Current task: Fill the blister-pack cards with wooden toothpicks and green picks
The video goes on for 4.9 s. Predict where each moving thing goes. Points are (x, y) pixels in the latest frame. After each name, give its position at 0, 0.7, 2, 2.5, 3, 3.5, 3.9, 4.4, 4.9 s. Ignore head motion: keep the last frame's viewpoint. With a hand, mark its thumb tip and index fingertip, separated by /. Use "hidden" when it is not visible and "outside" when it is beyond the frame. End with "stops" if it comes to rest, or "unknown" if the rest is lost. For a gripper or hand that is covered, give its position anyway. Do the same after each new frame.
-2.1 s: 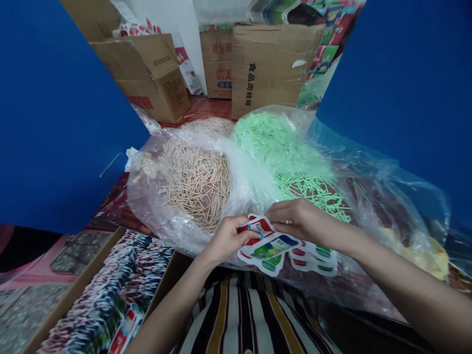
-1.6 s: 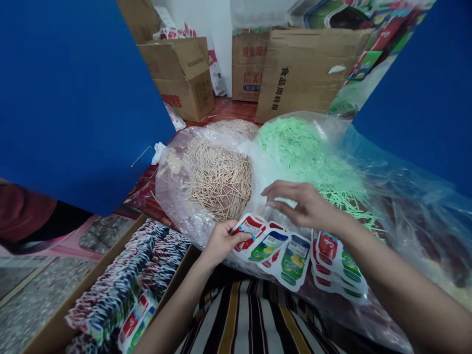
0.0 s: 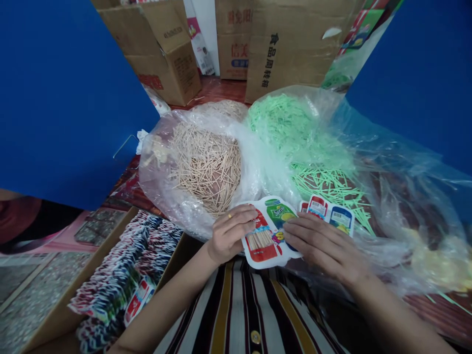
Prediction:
red and green twin pack card: (269, 232) (260, 225) (258, 223) (245, 219) (244, 222) (258, 209) (325, 222) stops
red and green twin pack card: (273, 240) (273, 240) (273, 240) (273, 240) (273, 240) (273, 240) (273, 240) (273, 240) (267, 214)
left hand: (255, 236)/(260, 231) (256, 224)/(256, 227) (247, 226)/(239, 233) (236, 223)/(234, 223) (230, 221)/(229, 217) (248, 216)/(244, 208) (284, 215)/(280, 217) (264, 220)/(255, 214) (260, 213)/(255, 212)
right hand: (300, 251)/(283, 242) (291, 236)/(267, 230) (263, 222)/(259, 227) (248, 209)/(245, 214) (239, 180)/(238, 170) (269, 219)/(268, 204) (341, 222)/(355, 198) (316, 218)/(311, 210) (276, 213)/(274, 216)

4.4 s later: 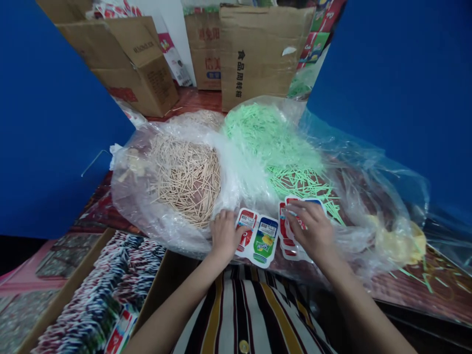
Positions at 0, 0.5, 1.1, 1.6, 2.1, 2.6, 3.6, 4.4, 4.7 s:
red and green twin pack card: (255, 236) (247, 218) (246, 219) (241, 211) (219, 237) (208, 239) (208, 234) (206, 230) (209, 229)
left hand: (246, 224)/(237, 220) (240, 218)/(236, 217) (232, 206)/(236, 210) (230, 210)/(233, 216) (200, 222)/(204, 231) (189, 222)/(195, 229) (190, 219)/(196, 223) (187, 217)/(193, 220) (190, 215)/(197, 216)
right hand: (289, 217)/(284, 209) (255, 215)/(254, 219) (250, 203)/(246, 194) (240, 205)/(239, 207) (204, 198)/(205, 201) (206, 169)/(204, 174) (189, 185)/(193, 184) (189, 171)/(193, 177) (184, 173)/(189, 174)

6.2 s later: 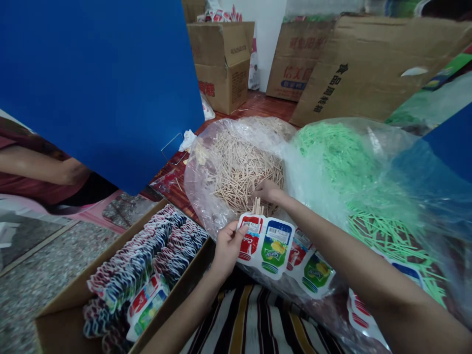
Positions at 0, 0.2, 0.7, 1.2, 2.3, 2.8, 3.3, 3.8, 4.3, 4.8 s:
red and green twin pack card: (264, 244) (265, 247) (269, 247) (274, 249) (270, 244) (272, 231) (274, 238) (271, 241) (278, 245) (288, 244)
bunch of wooden toothpicks: (257, 207) (259, 207) (266, 211) hidden hidden hidden (269, 250) (266, 254) hidden hidden
few wooden toothpicks: hidden (261, 191) (282, 195) (272, 207) hidden hidden hidden hidden hidden hidden
left hand: (247, 225)/(250, 229) (249, 226)/(247, 228) (253, 225)/(252, 228) (257, 227)/(255, 229) (260, 230)/(257, 224) (261, 233)/(265, 231) (257, 243)/(267, 241) (258, 250)/(262, 252) (277, 250)/(274, 243) (288, 240)/(286, 234)
right hand: (253, 196)/(258, 199) (255, 193)/(262, 198) (278, 203)/(283, 190) (269, 213)/(265, 199) (271, 229)/(266, 229) (286, 236)/(278, 240) (305, 259)/(293, 256) (300, 257)/(289, 256) (290, 231)/(289, 235) (302, 236)/(303, 244)

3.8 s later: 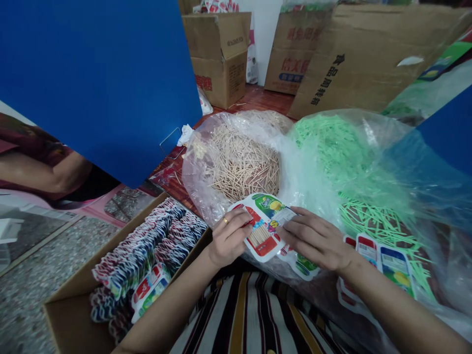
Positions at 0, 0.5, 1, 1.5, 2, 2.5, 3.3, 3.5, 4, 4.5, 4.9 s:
red and green twin pack card: (263, 224) (271, 229) (281, 229) (292, 236) (297, 238) (299, 238) (295, 236) (293, 235) (297, 238) stops
bunch of green picks: hidden hidden hidden hidden hidden hidden hidden hidden (359, 204) (388, 213) (399, 215)
left hand: (252, 234)/(255, 234) (270, 233)/(268, 228) (281, 225)/(280, 220) (305, 237)/(298, 226) (307, 235)/(300, 228) (311, 238)/(301, 229) (305, 236)/(297, 227) (303, 236)/(295, 227) (306, 238)/(299, 230) (305, 239)/(296, 230) (308, 241)/(298, 231)
right hand: (290, 238)/(280, 237) (282, 215)/(281, 220) (294, 220)/(295, 228) (307, 225)/(309, 233) (354, 235)/(353, 225) (377, 217)/(385, 227) (351, 202)/(358, 208) (344, 202)/(354, 207) (358, 212)/(362, 212) (376, 218)/(377, 222) (389, 213)/(384, 224)

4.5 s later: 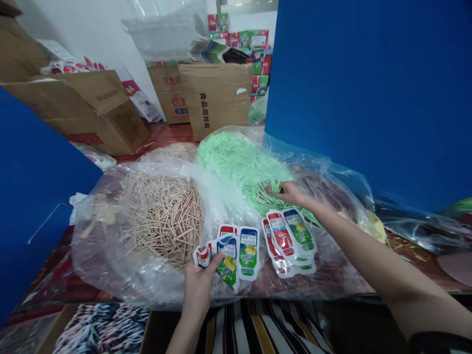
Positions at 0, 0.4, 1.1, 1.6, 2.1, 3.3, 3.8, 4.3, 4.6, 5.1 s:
red and green twin pack card: (218, 257) (218, 258) (218, 257) (221, 257) (224, 253) (229, 254) (230, 255) (226, 257) (223, 256) (210, 260)
bunch of green picks: (275, 187) (278, 186) (275, 187) (276, 187) (280, 187) (274, 190) (245, 212) (237, 220) (233, 221) hidden
left hand: (222, 251)/(218, 245) (224, 252)/(219, 245) (224, 252)/(219, 246) (225, 252)/(220, 244) (229, 249)/(225, 242) (234, 248)/(231, 242) (234, 248)/(231, 240) (230, 247)/(226, 236) (228, 247)/(225, 238) (215, 248)/(216, 244)
right hand: (271, 194)/(275, 195) (272, 188)/(277, 195) (269, 188)/(271, 191) (270, 188)/(274, 191) (279, 177)/(278, 179) (274, 177)/(276, 181) (243, 208)/(240, 210) (238, 216)/(233, 219) (231, 224)/(223, 226) (226, 250)/(213, 226)

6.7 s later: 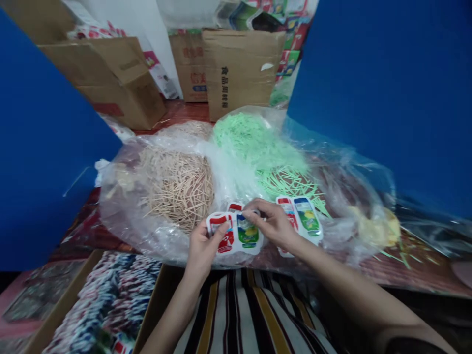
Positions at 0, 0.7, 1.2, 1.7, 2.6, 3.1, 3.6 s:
red and green twin pack card: (235, 233) (250, 237) (298, 217) (296, 212) stops
red and green twin pack card: (240, 212) (240, 212) (240, 212) (243, 227) (187, 252) (182, 252) (173, 249)
left hand: (227, 225)/(225, 220) (240, 230)/(236, 224) (236, 220)/(225, 212) (232, 220)/(231, 227) (167, 240)/(174, 248) (163, 243)/(171, 252) (153, 243)/(160, 250)
right hand: (247, 215)/(246, 218) (264, 221)/(264, 226) (304, 197)/(305, 197) (244, 213)/(244, 217) (181, 194)/(197, 199) (172, 205)/(184, 201) (184, 209)/(186, 203)

